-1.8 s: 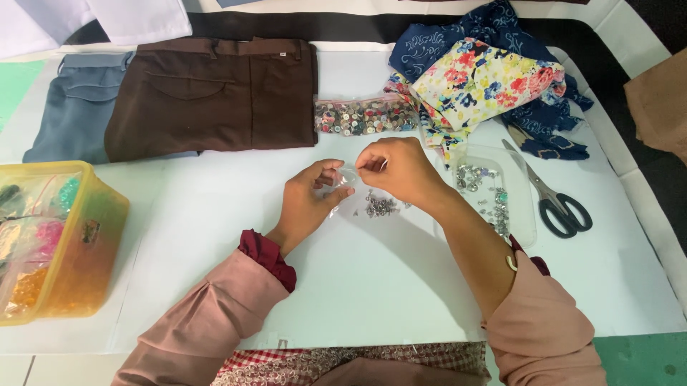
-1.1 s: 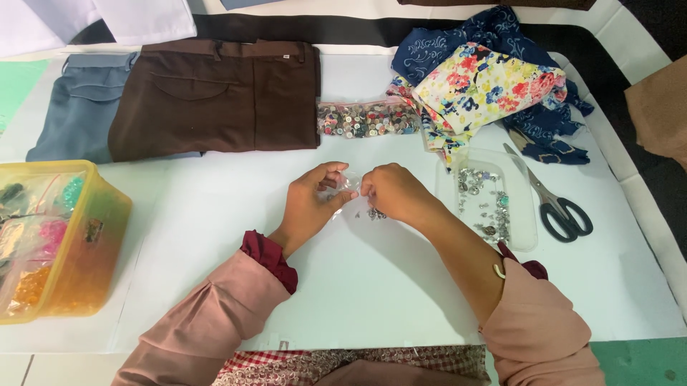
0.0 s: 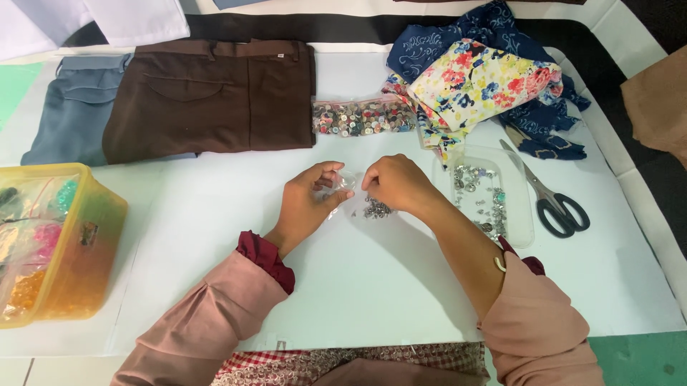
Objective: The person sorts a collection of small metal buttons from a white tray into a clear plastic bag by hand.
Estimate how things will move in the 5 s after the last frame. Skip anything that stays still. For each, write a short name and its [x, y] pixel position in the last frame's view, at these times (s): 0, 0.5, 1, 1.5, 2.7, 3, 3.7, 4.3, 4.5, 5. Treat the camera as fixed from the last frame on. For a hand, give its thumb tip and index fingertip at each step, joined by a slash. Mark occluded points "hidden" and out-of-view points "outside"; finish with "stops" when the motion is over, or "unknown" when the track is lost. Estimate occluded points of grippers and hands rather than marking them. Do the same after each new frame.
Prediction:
right hand: [374, 186]/[365, 191] [374, 194]/[364, 195] [356, 166]/[350, 162] [367, 163]/[362, 160] [378, 198]/[369, 201] [376, 200]/[367, 202] [361, 169]/[354, 165] [357, 180]/[347, 176] [360, 175]/[351, 168] [376, 195]/[366, 196]

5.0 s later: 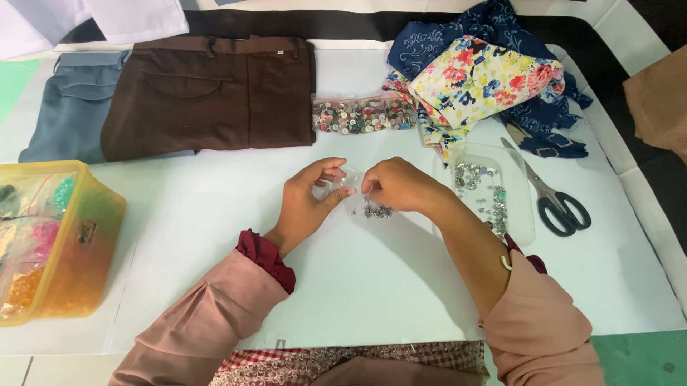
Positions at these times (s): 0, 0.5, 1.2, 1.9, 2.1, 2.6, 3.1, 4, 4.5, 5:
right hand: [376, 193]/[365, 195] [367, 208]/[361, 207] [374, 196]/[369, 196] [358, 175]/[351, 174] [360, 176]/[354, 176] [384, 214]/[377, 200] [378, 209]/[372, 209] [366, 183]/[361, 180] [351, 180]/[348, 170] [374, 218]/[366, 203]

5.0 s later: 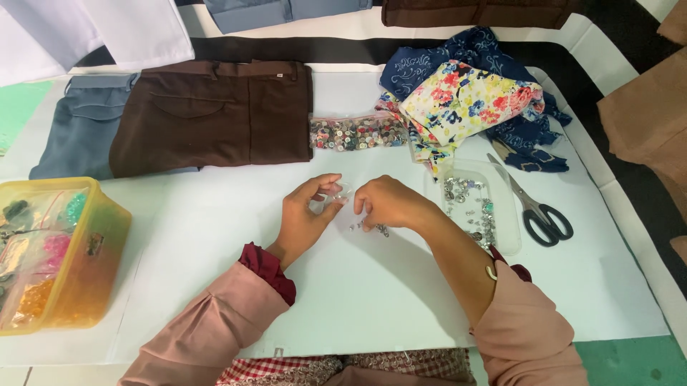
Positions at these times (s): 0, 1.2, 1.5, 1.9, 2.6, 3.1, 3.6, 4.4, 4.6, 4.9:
right hand: [368, 229]/[361, 214] [351, 185]/[345, 179] [358, 182]/[352, 174] [370, 218]/[363, 217] [355, 223]/[348, 225] [364, 202]/[361, 200] [348, 195]/[346, 189] [383, 228]/[374, 221] [383, 226]/[374, 222] [384, 221]/[374, 217]

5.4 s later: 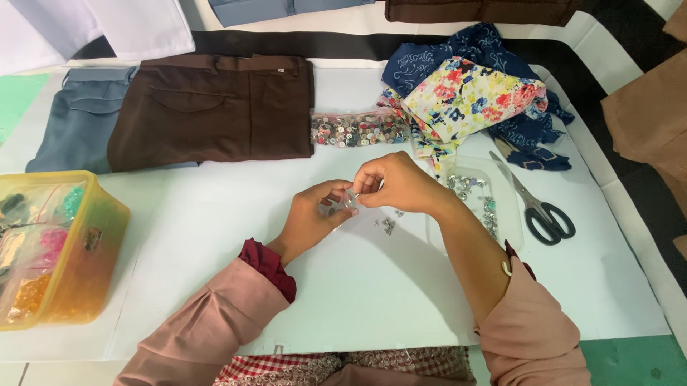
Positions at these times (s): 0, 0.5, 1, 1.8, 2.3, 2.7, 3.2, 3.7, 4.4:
bunch of small metal buttons: [388, 224] [388, 224] [383, 225] [375, 206] [354, 198] [351, 198] hidden hidden hidden
right hand: [362, 201]/[359, 195] [374, 196]/[370, 188] [392, 233]/[385, 220] [380, 210]/[376, 206] [362, 199]/[358, 195] [362, 199]/[353, 195] [383, 236]/[374, 211] [369, 223]/[365, 218] [372, 197]/[367, 194]

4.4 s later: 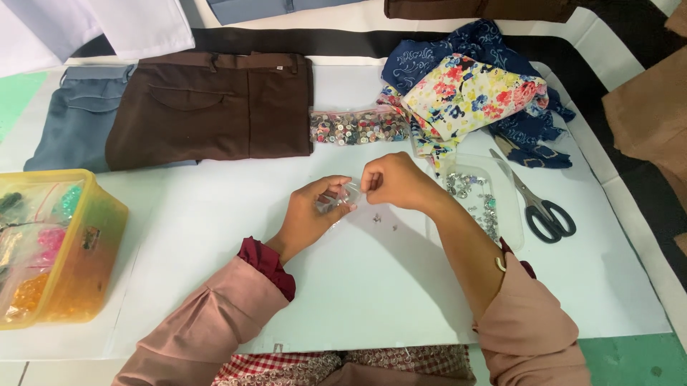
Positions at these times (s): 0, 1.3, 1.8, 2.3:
small clear plastic bag: [339, 198] [331, 190] stops
left hand: [351, 207]/[349, 180] [332, 184]/[337, 168] [336, 195]/[333, 168] [348, 205]/[334, 170]
right hand: [371, 196]/[366, 193] [382, 220]/[385, 213] [374, 223]/[367, 217] [376, 214]/[368, 211]

